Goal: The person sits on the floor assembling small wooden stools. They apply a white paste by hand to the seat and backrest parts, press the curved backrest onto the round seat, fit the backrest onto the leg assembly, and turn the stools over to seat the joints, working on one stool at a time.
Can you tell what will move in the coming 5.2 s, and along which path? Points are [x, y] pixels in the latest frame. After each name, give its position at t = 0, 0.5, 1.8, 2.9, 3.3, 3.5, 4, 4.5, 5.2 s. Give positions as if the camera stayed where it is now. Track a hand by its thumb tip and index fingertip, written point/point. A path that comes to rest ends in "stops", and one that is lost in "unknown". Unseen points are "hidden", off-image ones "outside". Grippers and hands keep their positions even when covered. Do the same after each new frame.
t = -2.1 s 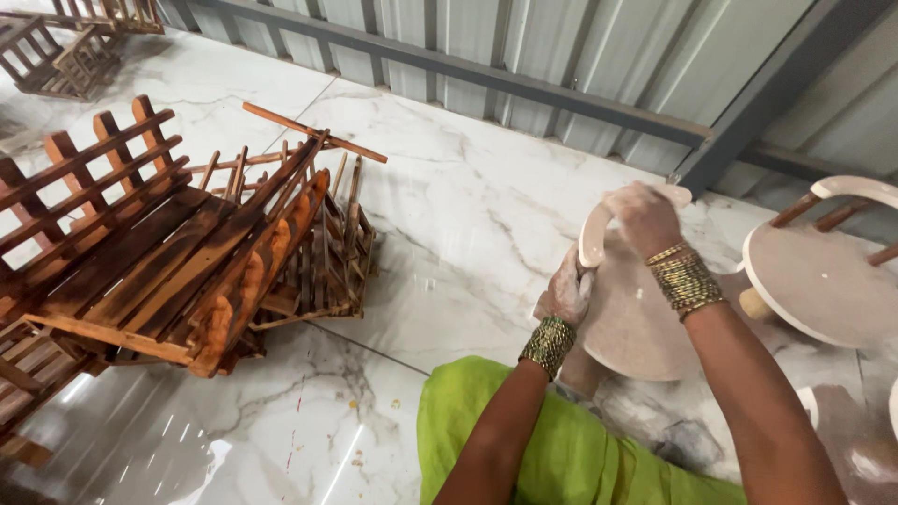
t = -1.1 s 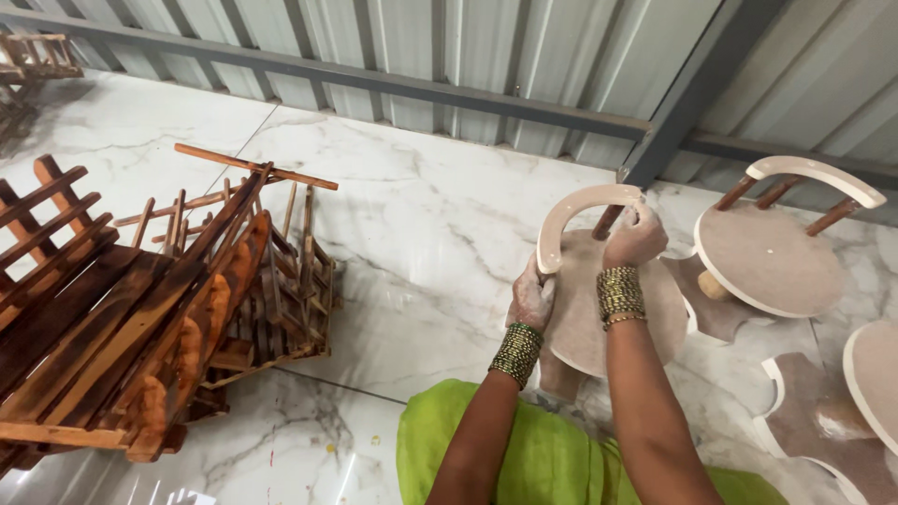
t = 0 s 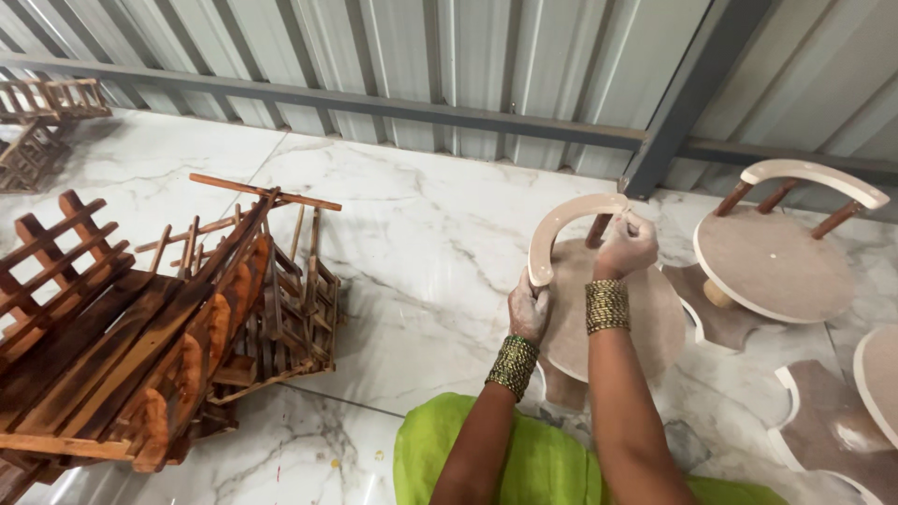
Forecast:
small wooden stool with curved backrest: [629, 309] [619, 300] [613, 320] [638, 330] [636, 327] [637, 316] [633, 315] [624, 307] [624, 299]
left hand: [542, 289]/[540, 268] [546, 288]/[540, 259] [577, 305]/[577, 299] [618, 351]/[604, 333] [609, 337]/[586, 308] [606, 322]/[586, 307] [595, 317]/[578, 298] [576, 303]/[552, 268] [574, 299]/[532, 270]
right hand: [621, 210]/[629, 209] [560, 243]/[562, 236] [615, 299]/[601, 290] [598, 215]/[598, 215] [724, 272]/[723, 265] [729, 313]/[730, 305] [693, 377]/[703, 367] [729, 365]/[730, 354] [695, 339]/[712, 328]

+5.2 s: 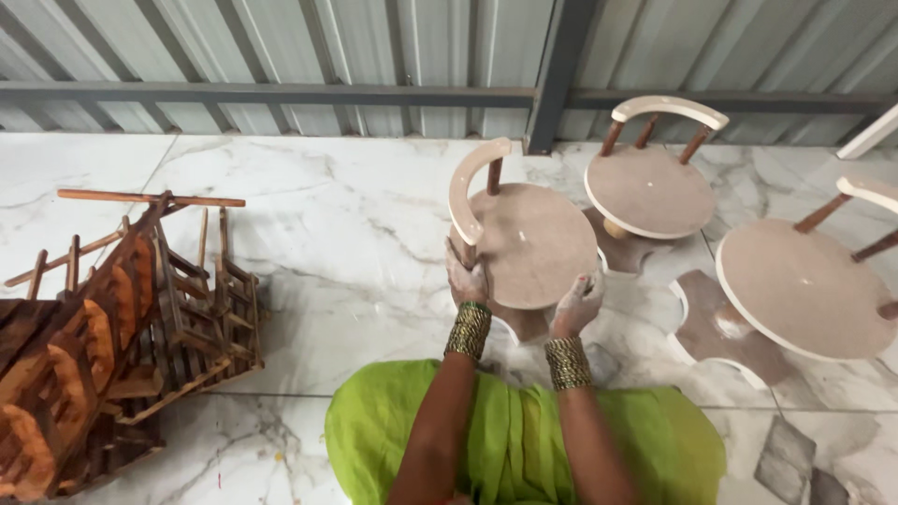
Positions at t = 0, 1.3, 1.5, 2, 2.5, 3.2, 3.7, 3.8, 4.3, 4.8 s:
small wooden stool with curved backrest: [526, 244] [520, 260] [522, 258] [528, 264] [522, 262] [454, 244] [467, 252] [467, 252] [436, 243] [415, 225]
left hand: [484, 253]/[442, 232] [488, 246]/[448, 220] [491, 232]/[458, 203] [495, 260]/[466, 229] [476, 251]/[441, 228] [424, 251]/[398, 234] [425, 251]/[398, 236] [420, 248]/[399, 232] [363, 257]/[373, 247] [463, 258]/[426, 228]
right hand: [588, 267]/[602, 256] [558, 217]/[568, 211] [559, 214]/[563, 214] [603, 262]/[593, 262] [588, 209]/[589, 214] [459, 223]/[477, 217] [568, 200]/[589, 201] [564, 203]/[586, 219] [522, 259]/[555, 274] [519, 270]/[519, 263]

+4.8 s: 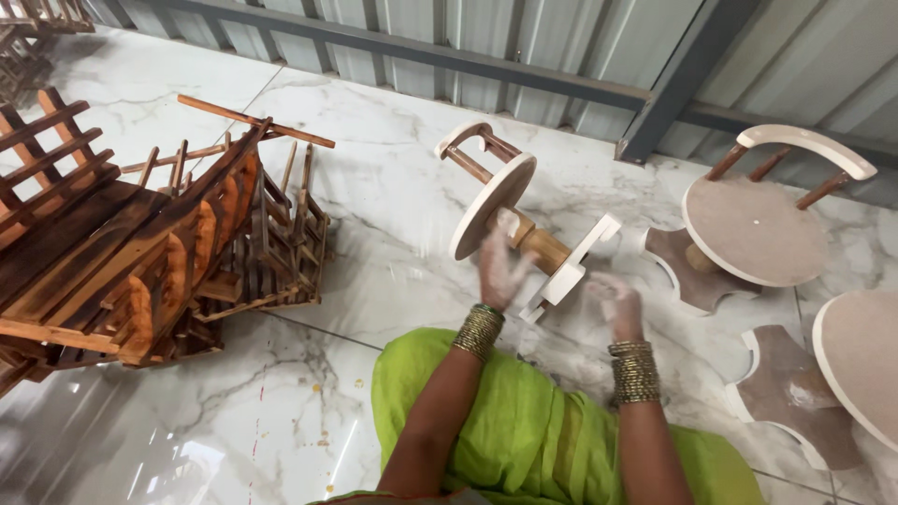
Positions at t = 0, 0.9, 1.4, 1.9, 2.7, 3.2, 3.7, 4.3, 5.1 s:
left hand: [537, 252]/[508, 212] [575, 301]/[562, 262] [575, 303]/[564, 263] [580, 305]/[566, 256] [556, 266]/[568, 255] [583, 302]/[562, 251] [577, 304]/[569, 259] [579, 302]/[562, 259] [551, 282]/[557, 281]
right hand: [589, 278]/[589, 271] [586, 267]/[570, 256] [617, 234]/[609, 216] [598, 278]/[582, 268] [592, 285]/[593, 275] [639, 251]/[638, 241] [598, 264]/[591, 258] [633, 226]/[631, 224] [590, 206]/[602, 215]

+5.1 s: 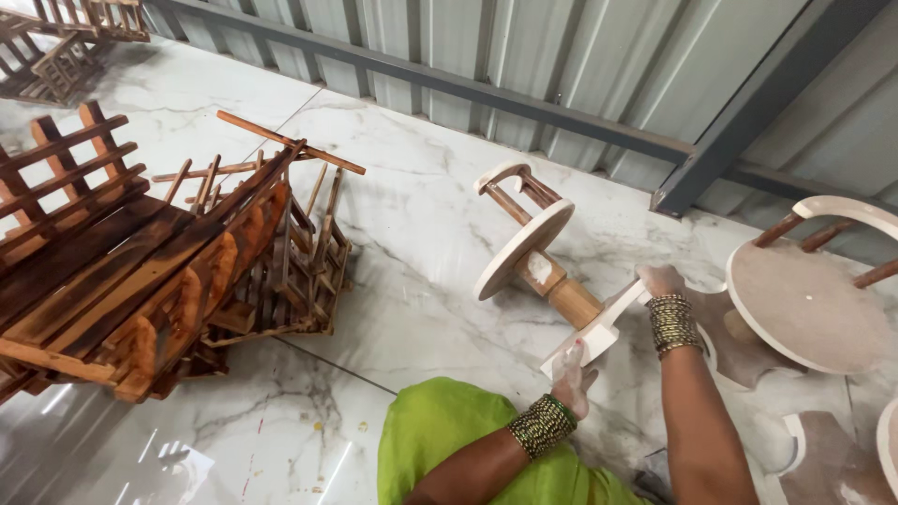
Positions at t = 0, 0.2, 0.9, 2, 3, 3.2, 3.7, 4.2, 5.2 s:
small wooden stool with curved backrest: [525, 251] [529, 240] [517, 249] [518, 275] stops
left hand: [576, 338]/[582, 336] [562, 318]/[588, 317] [570, 317]/[595, 318] [514, 268]/[508, 239] [521, 269]/[511, 238] [524, 272]/[513, 239] [530, 266]/[516, 235] [529, 263]/[510, 228] [522, 268]/[497, 234]
right hand: [624, 261]/[636, 271] [616, 250]/[654, 244] [604, 291]/[629, 267] [553, 270]/[551, 266] [551, 292]/[532, 264] [562, 251]/[538, 237] [552, 269]/[518, 263] [542, 319]/[512, 302] [509, 329]/[494, 320]

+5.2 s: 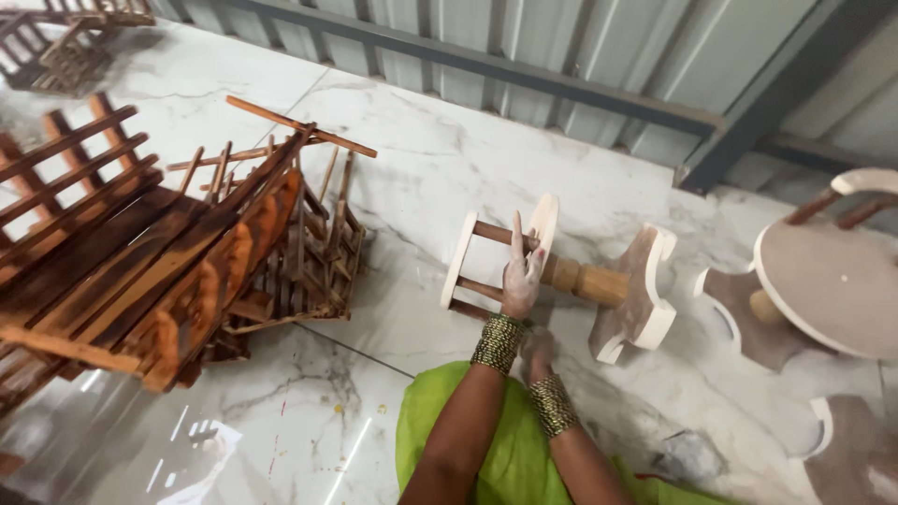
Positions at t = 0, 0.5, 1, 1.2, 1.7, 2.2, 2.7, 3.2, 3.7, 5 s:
small wooden stool with curved backrest: [540, 258] [535, 256] [521, 260] [519, 257] [521, 259] [618, 256] [691, 287] [694, 295] [698, 298] [512, 179]
left hand: [539, 249]/[512, 215] [555, 262]/[524, 220] [523, 272]/[513, 230] [521, 271]/[511, 227] [523, 264]/[516, 221] [621, 261]/[665, 232] [710, 329]/[772, 329] [692, 362]/[747, 370] [736, 358]/[713, 322] [460, 133]/[473, 143]
right hand: [526, 311]/[511, 301] [724, 386]/[706, 372] [737, 409]/[729, 404] [733, 410]/[724, 402] [715, 402]/[709, 391] [707, 399]/[704, 388] [701, 410]/[697, 402] [708, 401]/[707, 391] [721, 403]/[713, 395] [721, 412]/[719, 402]

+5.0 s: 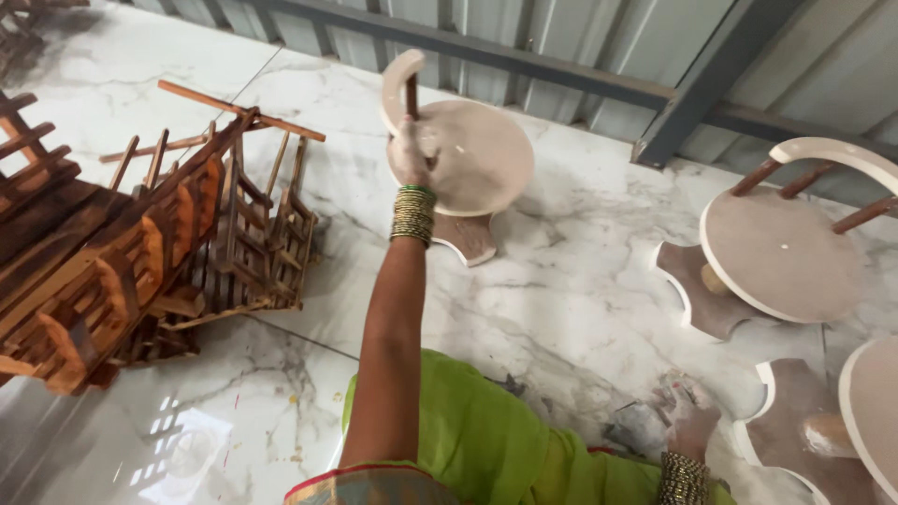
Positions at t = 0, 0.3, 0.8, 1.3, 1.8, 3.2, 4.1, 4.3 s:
small wooden stool with curved backrest: [462, 159] [445, 160] stops
small wooden stool with curved backrest: [783, 254] [783, 254] [783, 254] [783, 254] [771, 258] [618, 302] stops
left hand: [403, 113]/[419, 123] [366, 125]/[387, 120] [478, 263]/[481, 253] [494, 268]/[499, 261] [498, 264]/[504, 257] [576, 316]/[568, 302] [571, 322]/[565, 304] [569, 324]/[560, 306]
right hand: [673, 381]/[672, 371] [664, 376]/[663, 365] [658, 382]/[653, 371] [756, 302]/[730, 300] [749, 281]/[749, 274] [719, 263]/[722, 266] [678, 265]/[673, 258] [675, 267]/[669, 262]

